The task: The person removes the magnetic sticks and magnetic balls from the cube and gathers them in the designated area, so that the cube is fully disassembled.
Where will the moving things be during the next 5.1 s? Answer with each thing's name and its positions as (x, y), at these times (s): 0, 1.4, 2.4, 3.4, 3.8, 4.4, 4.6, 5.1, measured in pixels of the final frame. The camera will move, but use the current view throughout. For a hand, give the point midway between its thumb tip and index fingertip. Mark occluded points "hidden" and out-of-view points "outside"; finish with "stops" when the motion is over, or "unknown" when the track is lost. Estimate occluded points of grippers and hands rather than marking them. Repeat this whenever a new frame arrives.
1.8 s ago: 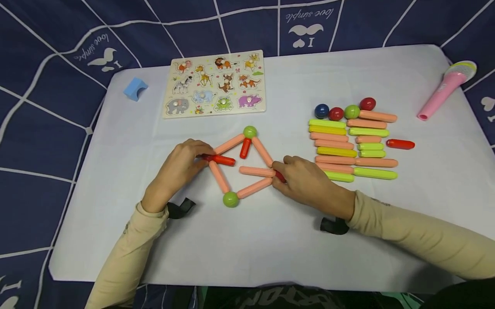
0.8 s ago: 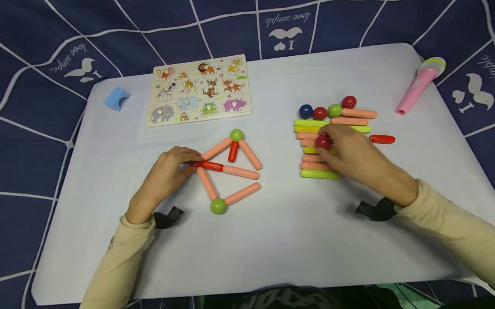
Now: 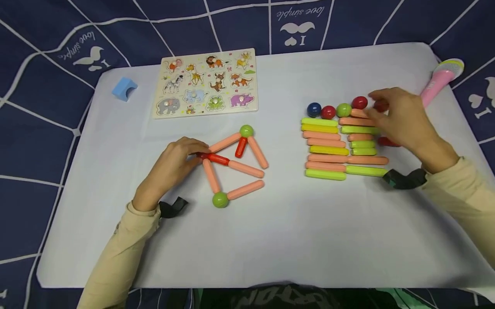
long peach magnetic stick: (246, 169) (246, 169) (237, 167) (238, 175) (295, 194) hidden hidden hidden
right hand: (360, 106) (309, 192) (238, 170) (238, 178) (297, 202) (303, 189) (269, 163) (249, 150)

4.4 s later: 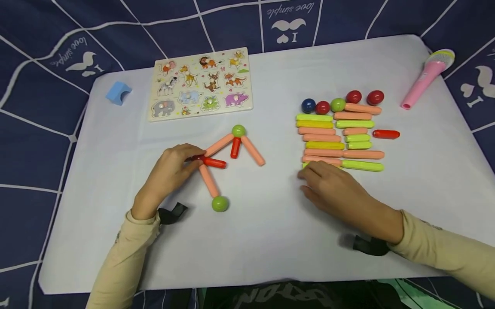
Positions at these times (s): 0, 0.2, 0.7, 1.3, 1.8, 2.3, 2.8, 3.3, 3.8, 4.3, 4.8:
long peach magnetic stick: (253, 150) (253, 150) (247, 145) (249, 142) (304, 152) (371, 175) (374, 176) stops
short red magnetic stick: (215, 163) (215, 163) (215, 163) (215, 163) (215, 163) (215, 163) (215, 163) (213, 164) (216, 168) (328, 167) (401, 164)
right hand: (299, 185) (265, 160) (245, 148) (249, 143) (302, 155) (370, 179) (332, 173) (215, 166) (221, 167) (327, 172) (407, 168)

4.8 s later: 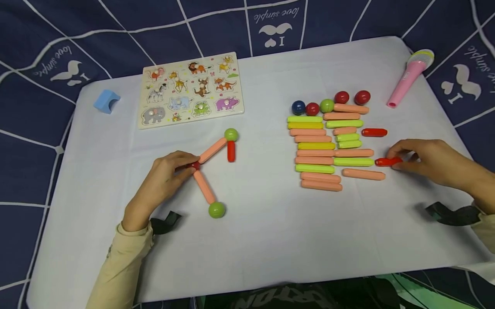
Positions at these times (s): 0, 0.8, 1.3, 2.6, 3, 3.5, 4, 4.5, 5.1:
short red magnetic stick: (231, 152) (232, 153) hidden hidden (372, 143) stops
green magnetic ball: (230, 135) (230, 135) (230, 135) (230, 135) (230, 135) (234, 152) (296, 125) (377, 114) (376, 115)
long peach magnetic stick: (213, 150) (213, 150) (213, 150) (213, 150) (217, 157) stops
green magnetic ball: (217, 209) (217, 209) (217, 209) (217, 209) (205, 217) stops
right hand: (394, 165) (232, 153) (235, 153) (348, 139) (250, 151) (231, 154) (294, 126) (375, 111) (343, 111)

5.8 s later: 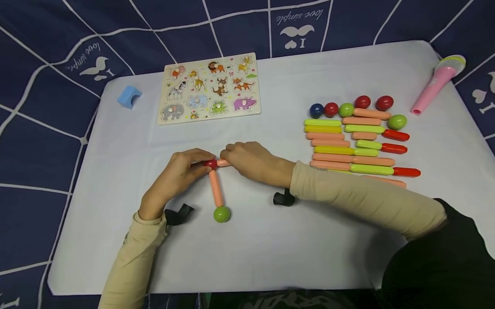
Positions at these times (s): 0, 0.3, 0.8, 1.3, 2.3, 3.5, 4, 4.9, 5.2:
long peach magnetic stick: (227, 162) (239, 159) (403, 139) stops
green magnetic ball: (222, 214) (222, 214) (247, 200) (259, 178) hidden hidden (407, 159) stops
long peach magnetic stick: (217, 188) (217, 188) (227, 184) (232, 177) (236, 178) (235, 179) (233, 179) (330, 200) (331, 197)
dark red magnetic ball: (211, 164) (212, 166) (208, 168) (207, 173) (210, 181) stops
left hand: (209, 166) (209, 166) (207, 168) (208, 175) (219, 184) (212, 184) stops
right hand: (226, 163) (240, 159) (397, 141) (403, 141) (256, 176) (393, 149) (243, 182) (336, 207) (341, 208)

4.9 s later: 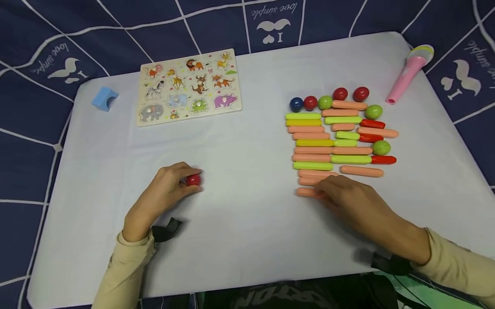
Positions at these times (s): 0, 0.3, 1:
dark red magnetic ball: (193, 179) (194, 180) (279, 100)
left hand: (196, 182) (197, 183) (282, 98)

